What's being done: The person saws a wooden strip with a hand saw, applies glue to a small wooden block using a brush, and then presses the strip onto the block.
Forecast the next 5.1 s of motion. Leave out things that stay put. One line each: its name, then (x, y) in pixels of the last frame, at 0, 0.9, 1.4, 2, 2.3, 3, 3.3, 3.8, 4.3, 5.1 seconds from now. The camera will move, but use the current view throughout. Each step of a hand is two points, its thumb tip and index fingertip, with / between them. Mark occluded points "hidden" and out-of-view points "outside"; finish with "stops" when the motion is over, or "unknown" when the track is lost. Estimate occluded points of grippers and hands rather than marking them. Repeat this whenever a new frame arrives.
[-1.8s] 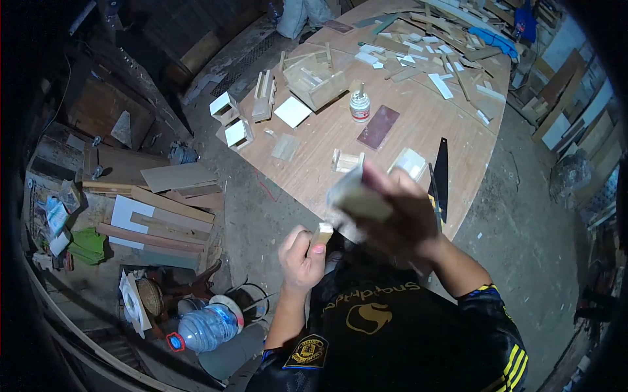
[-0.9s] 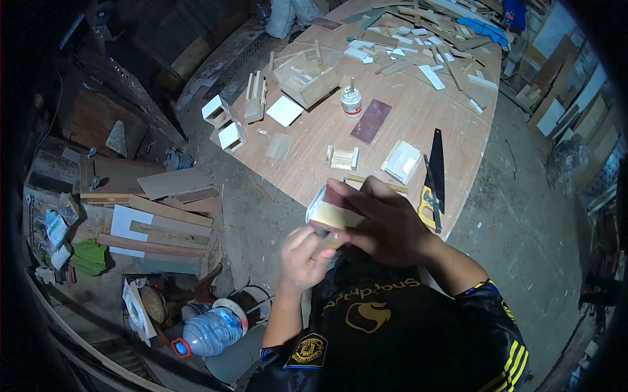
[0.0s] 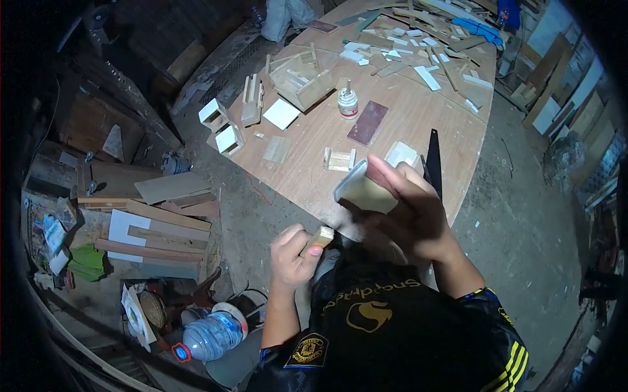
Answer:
sanding block with red sandpaper: (365, 190) (346, 176) (332, 196) (324, 213) (331, 198) (319, 200) (320, 202) (323, 198) (330, 212) (329, 206)
short wooden strips: (318, 241) (319, 240) (311, 230) (313, 230) (313, 231) (317, 233) (315, 230) (319, 228) (319, 239) (325, 231)
left hand: (325, 246)/(311, 245) (327, 253)/(331, 245) (311, 238)/(310, 223) (312, 235)/(313, 225) (310, 236)/(313, 228) (315, 236)/(318, 225) (315, 232)/(318, 225) (318, 236)/(321, 225) (328, 241)/(326, 232) (325, 234)/(329, 230)
right hand: (369, 218)/(369, 155) (348, 210)/(339, 157) (345, 223)/(333, 166) (341, 224)/(325, 196) (343, 226)/(333, 190) (332, 224)/(314, 175) (335, 220)/(315, 172) (333, 217)/(322, 171) (340, 235)/(328, 179) (340, 232)/(331, 182)

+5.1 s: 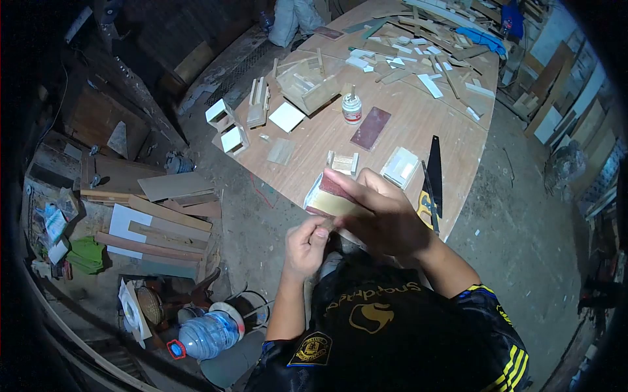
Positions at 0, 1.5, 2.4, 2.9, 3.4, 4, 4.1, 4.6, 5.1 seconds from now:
sanding block with red sandpaper: (332, 197) (293, 149) (277, 139) (274, 138) (264, 134) (302, 114) (290, 114) (281, 113) (274, 115)
short wooden strips: (327, 225) (279, 185) (276, 147) (283, 141) (276, 132) (257, 122) (257, 121) (284, 131) (275, 136)
left hand: (326, 227)/(330, 225) (266, 179)/(285, 176) (285, 156)/(276, 144) (294, 153)/(280, 133) (282, 144)/(273, 128) (252, 116)/(268, 126) (250, 112)/(269, 120) (287, 137)/(293, 134) (283, 141)/(286, 125)
right hand: (342, 223)/(334, 173) (290, 180)/(309, 125) (274, 153)/(307, 119) (273, 153)/(306, 118) (271, 149)/(300, 109) (299, 122)/(338, 96) (287, 127)/(323, 96) (274, 135)/(303, 103) (273, 130)/(303, 96)

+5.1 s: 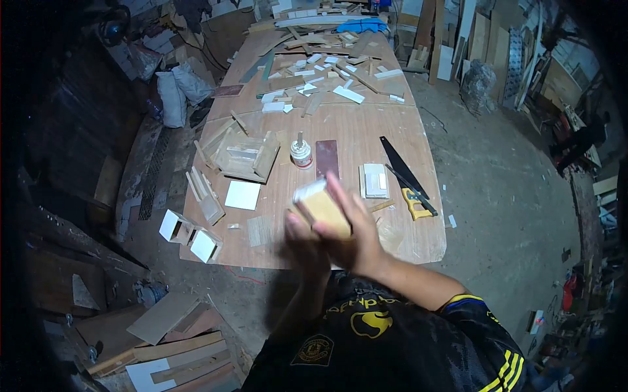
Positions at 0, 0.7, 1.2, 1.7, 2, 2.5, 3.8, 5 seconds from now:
sanding block with red sandpaper: (322, 209) (358, 204) (328, 256) (325, 245) stops
short wooden strips: (297, 226) (286, 240) (289, 266) (294, 257) (320, 244) (374, 224) (378, 248) (377, 248)
square wooden panel with an edge strip: (391, 238) (391, 238) (391, 238) (391, 238) (377, 220) (416, 212) (379, 241) (379, 241)
left hand: (313, 226)/(298, 208) (268, 223)/(290, 229) (281, 260)/(288, 255) (294, 257)/(296, 256) (320, 242)/(325, 242) (373, 227)/(372, 220) (374, 248)/(371, 249) (374, 248)/(370, 249)
right hand: (319, 224)/(335, 173) (352, 207)/(362, 182) (324, 260)/(326, 247) (331, 247)/(334, 230) (382, 233)/(378, 224) (388, 239)/(382, 228) (390, 257)/(384, 247) (384, 256)/(381, 244)

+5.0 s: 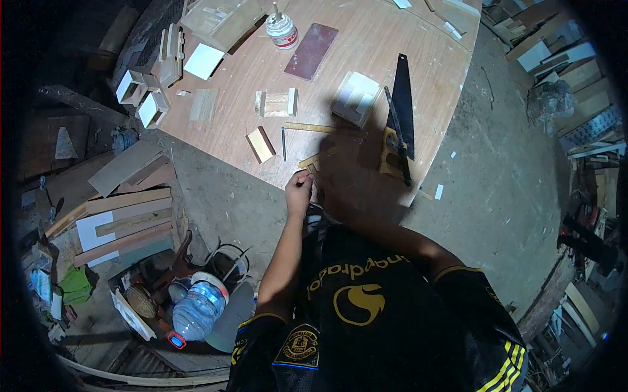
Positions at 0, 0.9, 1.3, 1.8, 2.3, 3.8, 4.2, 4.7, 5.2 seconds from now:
left hand: (311, 177)/(308, 174) (307, 177)/(305, 174) (310, 178)/(308, 173) (309, 177)/(306, 173) (311, 177)/(308, 173) (310, 194)/(306, 186) (309, 188)/(304, 185) (320, 176)/(305, 177) (319, 176)/(307, 174)
right hand: (318, 192)/(321, 177) (320, 195)/(313, 182) (318, 195)/(317, 184) (318, 190)/(316, 179) (323, 190)/(317, 175) (352, 186)/(347, 177) (363, 184)/(359, 171) (367, 181)/(365, 170) (368, 177)/(366, 166)

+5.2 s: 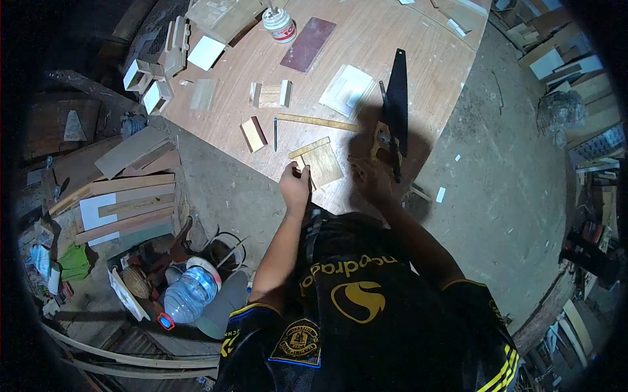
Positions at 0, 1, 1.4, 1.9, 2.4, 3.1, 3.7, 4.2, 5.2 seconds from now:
short wooden strips: (303, 171) (303, 170) (303, 170) (303, 170) (303, 170) (285, 171) (170, 138) (168, 118) (162, 137)
flat glue-covered spreader blade: (271, 5) (271, 5) (271, 5) (271, 5) (271, 5) (271, 5) (272, 9) outside (266, 157)
left hand: (307, 168)/(296, 165) (307, 167)/(295, 164) (307, 167)/(295, 164) (307, 167)/(295, 165) (307, 168)/(296, 164) (275, 167)/(276, 162) (158, 136)/(169, 125) (157, 116)/(167, 106) (166, 126)/(170, 108)
right hand: (355, 171)/(353, 160) (355, 170)/(354, 160) (355, 171)/(353, 162) (356, 172)/(354, 163) (358, 175)/(354, 166) (326, 147)/(320, 139) (260, 5)/outside outside (331, 205)/(338, 183)

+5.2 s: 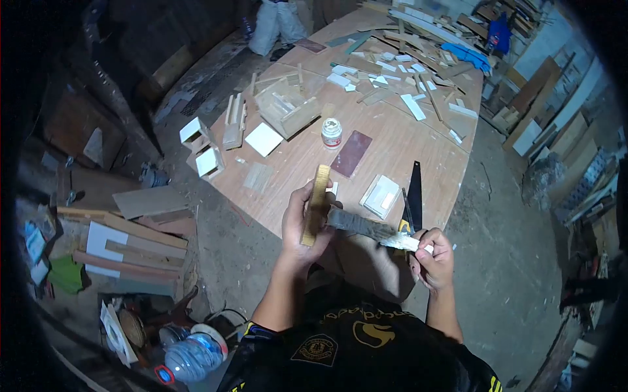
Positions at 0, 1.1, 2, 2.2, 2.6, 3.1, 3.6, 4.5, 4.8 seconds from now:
short wooden strips: (315, 205) (333, 254) (329, 254) (332, 259) (310, 256) (315, 266) (327, 272) (317, 278) (318, 280)
flat glue-covered spreader blade: (378, 231) (414, 246) (413, 246) (411, 245) (395, 255) (388, 266) (384, 288) (377, 292) (373, 304)
left hand: (323, 199)/(325, 188) (317, 238)/(333, 234) (298, 253)/(334, 237) (349, 274)/(328, 227) (294, 248)/(318, 245) (298, 254)/(325, 256) (309, 258)/(334, 278) (301, 261)/(325, 283) (303, 263)/(326, 286)
right hand: (420, 253)/(421, 243) (449, 264)/(442, 249) (447, 266)/(440, 251) (445, 265)/(437, 250) (432, 269)/(425, 257) (427, 275)/(421, 263) (422, 288)/(420, 276) (421, 293)/(422, 281) (423, 304)/(422, 302)

